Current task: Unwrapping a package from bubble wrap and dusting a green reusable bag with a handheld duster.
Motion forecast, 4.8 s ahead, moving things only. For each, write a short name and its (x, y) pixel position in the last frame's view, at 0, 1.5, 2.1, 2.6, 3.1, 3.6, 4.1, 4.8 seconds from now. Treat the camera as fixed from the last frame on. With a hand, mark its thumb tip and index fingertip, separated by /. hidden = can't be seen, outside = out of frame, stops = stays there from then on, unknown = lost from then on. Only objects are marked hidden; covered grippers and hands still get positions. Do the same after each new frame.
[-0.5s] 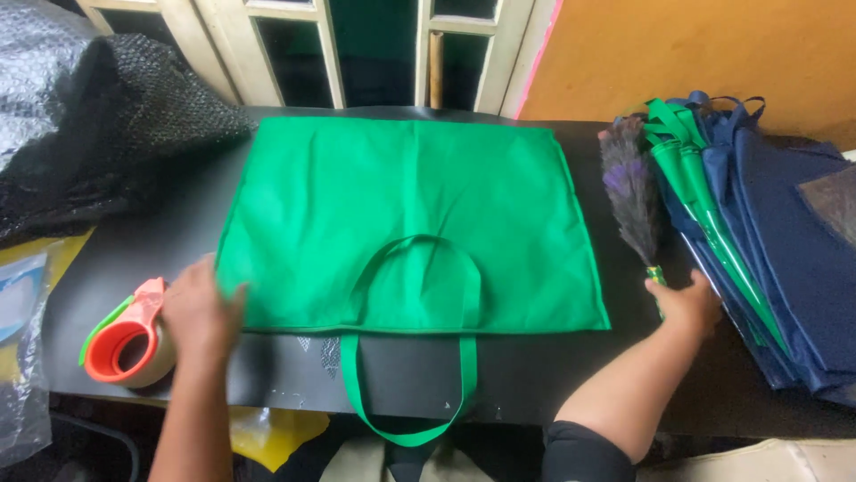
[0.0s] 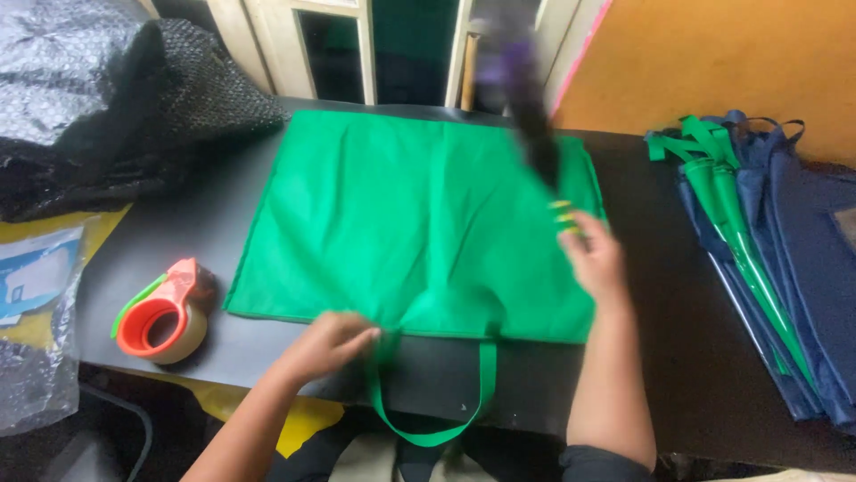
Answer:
grey and purple feather duster: (532, 127) (444, 162) (500, 184) (522, 184) (512, 188) (591, 212) (613, 231) (689, 257)
left hand: (379, 330)/(378, 334) (366, 321)/(356, 280) (368, 325)/(356, 280) (368, 324)/(356, 281) (365, 323)/(354, 282) (365, 322)/(356, 281) (368, 320)/(357, 280) (377, 319)/(365, 278)
right hand: (562, 240)/(569, 220) (505, 224)/(500, 213) (593, 250)/(582, 239) (591, 252)/(585, 243) (590, 257)/(583, 245) (642, 311)/(641, 293) (637, 332)/(641, 313) (654, 340)/(683, 337)

